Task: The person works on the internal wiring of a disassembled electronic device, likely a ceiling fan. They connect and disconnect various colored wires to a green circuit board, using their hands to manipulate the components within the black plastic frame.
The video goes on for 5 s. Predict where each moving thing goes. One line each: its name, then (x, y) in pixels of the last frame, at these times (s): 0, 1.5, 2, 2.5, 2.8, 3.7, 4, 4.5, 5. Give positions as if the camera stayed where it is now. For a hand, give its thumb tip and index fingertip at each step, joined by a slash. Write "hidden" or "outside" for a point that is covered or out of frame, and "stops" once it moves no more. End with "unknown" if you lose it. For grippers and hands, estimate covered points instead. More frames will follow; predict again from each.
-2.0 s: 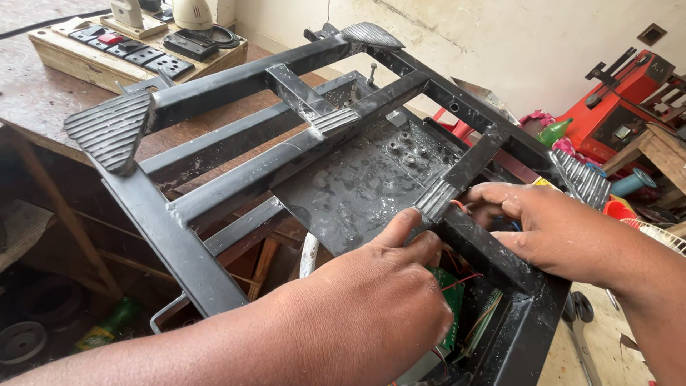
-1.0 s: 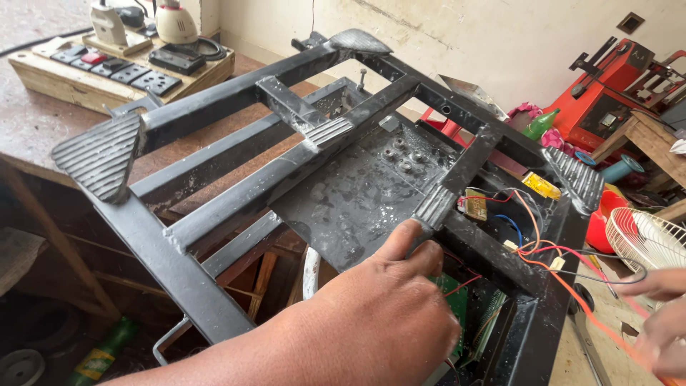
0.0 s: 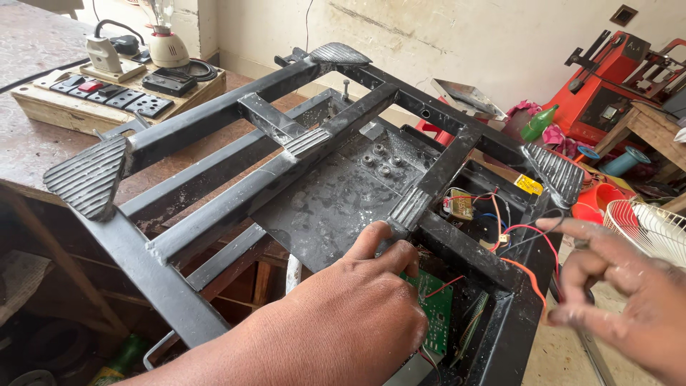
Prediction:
green circuit board: (434, 307) (449, 325) (445, 320) (439, 312) (437, 312) (438, 311) (439, 311) (439, 309) (443, 327)
red and orange wires with white connectors: (520, 252) (537, 252) (537, 252) (505, 274) (504, 239) (517, 229) (514, 230) (515, 225) (496, 224)
left hand: (392, 349)/(373, 337) (410, 373)/(408, 360) (404, 349)/(421, 349) (385, 344)/(406, 335) (387, 336)/(386, 339) (389, 335)/(383, 339) (394, 334)/(383, 337) (407, 326)/(389, 334) (396, 328)/(391, 312)
right hand: (556, 311)/(560, 263) (511, 307)/(497, 287) (656, 242)/(682, 214) (489, 243)/(480, 229) (511, 207)/(505, 198) (544, 197)/(540, 179) (534, 210)/(524, 191) (547, 192)/(555, 169) (515, 195)/(519, 184)

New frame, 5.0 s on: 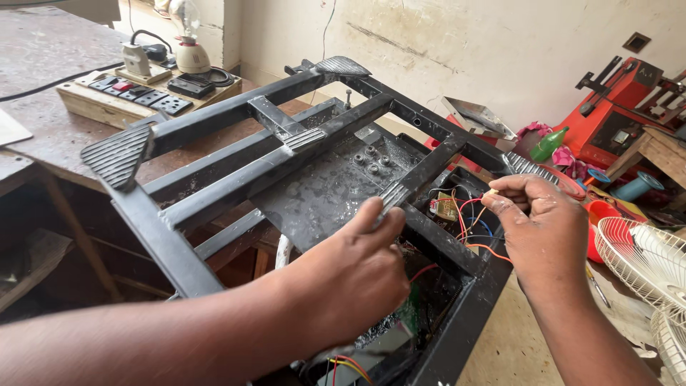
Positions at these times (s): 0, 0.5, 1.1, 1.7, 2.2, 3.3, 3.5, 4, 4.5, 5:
green circuit board: (407, 306) (414, 267) (409, 267) (429, 286) (434, 295) (419, 297) (404, 287) (401, 277) (419, 259) (461, 224)
red and orange wires with white connectors: (472, 223) (474, 223) (471, 224) (472, 223) (471, 224) (474, 212) (476, 217) (483, 250) (485, 243) (492, 231)
left hand: (365, 303)/(362, 290) (380, 233)/(401, 233) (385, 239)/(394, 239) (423, 254)/(417, 256) (423, 281)/(442, 233) (440, 250)/(465, 239) (446, 274)/(451, 250) (434, 225)/(442, 223) (450, 226)/(461, 216) (459, 222)/(459, 207)

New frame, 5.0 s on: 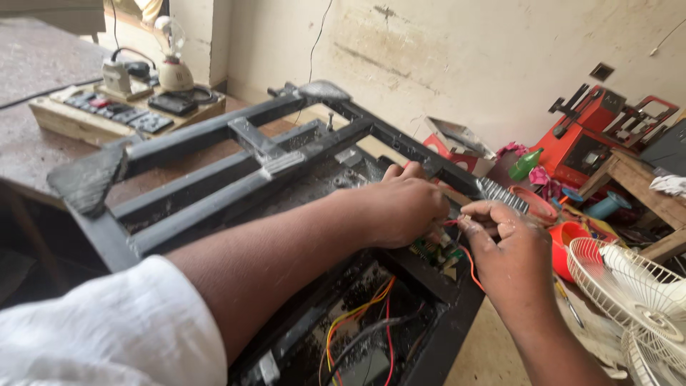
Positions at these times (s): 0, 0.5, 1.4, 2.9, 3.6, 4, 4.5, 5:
green circuit board: (437, 249) (452, 244) (457, 241) (461, 234) (454, 244) (454, 243) (447, 239) (447, 237)
red and orange wires with white connectors: (467, 255) (488, 232) hidden hidden hidden hidden hidden (488, 192)
left hand: (435, 247)/(435, 232) (446, 216)/(455, 217) (463, 211)/(454, 201) (445, 185)/(447, 177) (433, 209)/(435, 204) (448, 214)/(441, 205) (439, 210)/(433, 206) (437, 202)/(433, 197)
right hand: (463, 220)/(465, 213) (456, 180)/(453, 182) (496, 228)/(495, 223) (489, 255)/(478, 243) (437, 224)/(442, 218) (431, 219)/(439, 212) (418, 212)/(429, 215) (491, 263)/(467, 223)

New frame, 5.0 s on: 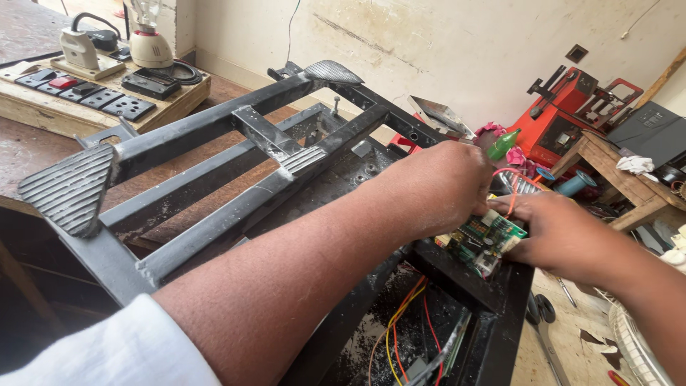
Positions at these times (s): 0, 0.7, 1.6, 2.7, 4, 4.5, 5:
green circuit board: (485, 240) (483, 241) (484, 244) (475, 251) (472, 226) (475, 224) (471, 213)
red and orange wires with white connectors: (511, 188) (488, 197) (499, 189) hidden hidden hidden hidden
gray ribbon cable with black connector: hidden hidden (526, 218) (511, 217) (499, 241) (508, 248) (499, 244)
left hand: (474, 204)/(468, 198) (468, 211)/(527, 174) (461, 220)/(472, 221) (456, 227)/(468, 218) (460, 238)/(458, 205) (457, 214)/(452, 204) (446, 208)/(440, 196)
right hand: (514, 260)/(487, 218) (484, 238)/(484, 217) (513, 235)/(525, 222) (516, 220)/(568, 139) (482, 234)/(487, 221) (494, 253)/(510, 216) (499, 242)/(497, 233)

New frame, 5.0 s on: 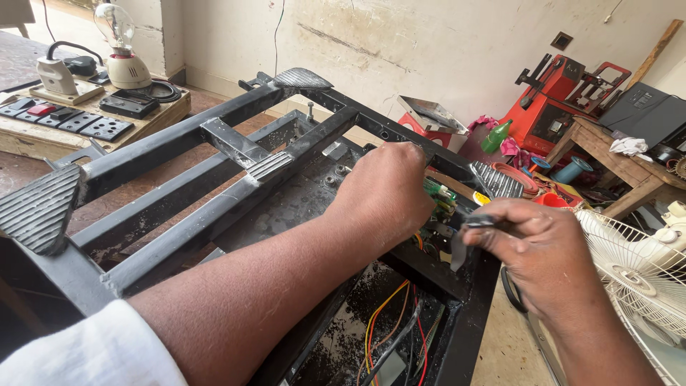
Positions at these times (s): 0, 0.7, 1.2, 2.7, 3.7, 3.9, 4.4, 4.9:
green circuit board: (437, 204) (438, 218) (439, 213) (439, 219) (443, 216) stops
gray ribbon cable with black connector: (467, 233) (457, 236) (455, 236) (453, 239) (455, 237) (459, 232) (468, 245) (460, 244)
left hand: (413, 200)/(407, 189) (425, 220)/(440, 201) (424, 198)/(437, 198) (428, 203)/(437, 202) (429, 227)/(435, 204) (427, 218)/(435, 199) stops
right hand: (467, 231)/(465, 221) (459, 212)/(449, 209) (454, 220)/(445, 212) (458, 223)/(451, 211) (461, 221)/(451, 209) (469, 221)/(462, 209) (478, 233)/(484, 232) (471, 230)/(468, 230)

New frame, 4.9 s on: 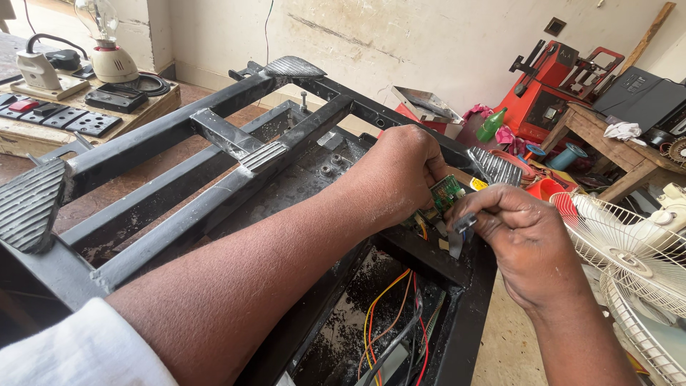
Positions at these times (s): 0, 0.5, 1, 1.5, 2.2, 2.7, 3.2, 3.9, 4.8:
green circuit board: (445, 198) (447, 197) (451, 199) (458, 195) (457, 197) (457, 192) (456, 187) (463, 187) (465, 199)
gray ribbon cable with black connector: (460, 229) (466, 226) (481, 226) (480, 220) (461, 217) (463, 201) (464, 194) (471, 191) (477, 196)
left hand: (425, 204)/(436, 183) (427, 191)/(436, 181) (430, 207)/(435, 183) (437, 202)/(449, 182) (435, 206)/(455, 184) (438, 206)/(452, 184) (445, 210)/(445, 185) (445, 206)/(444, 188) (462, 232)/(459, 194)
right hand: (470, 215)/(467, 215) (479, 220)/(474, 209) (500, 221)/(496, 222) (496, 216)/(496, 194) (476, 202)/(474, 187) (472, 193)/(472, 177) (469, 207)/(474, 180) (474, 209)/(473, 178) (479, 216)/(479, 181)

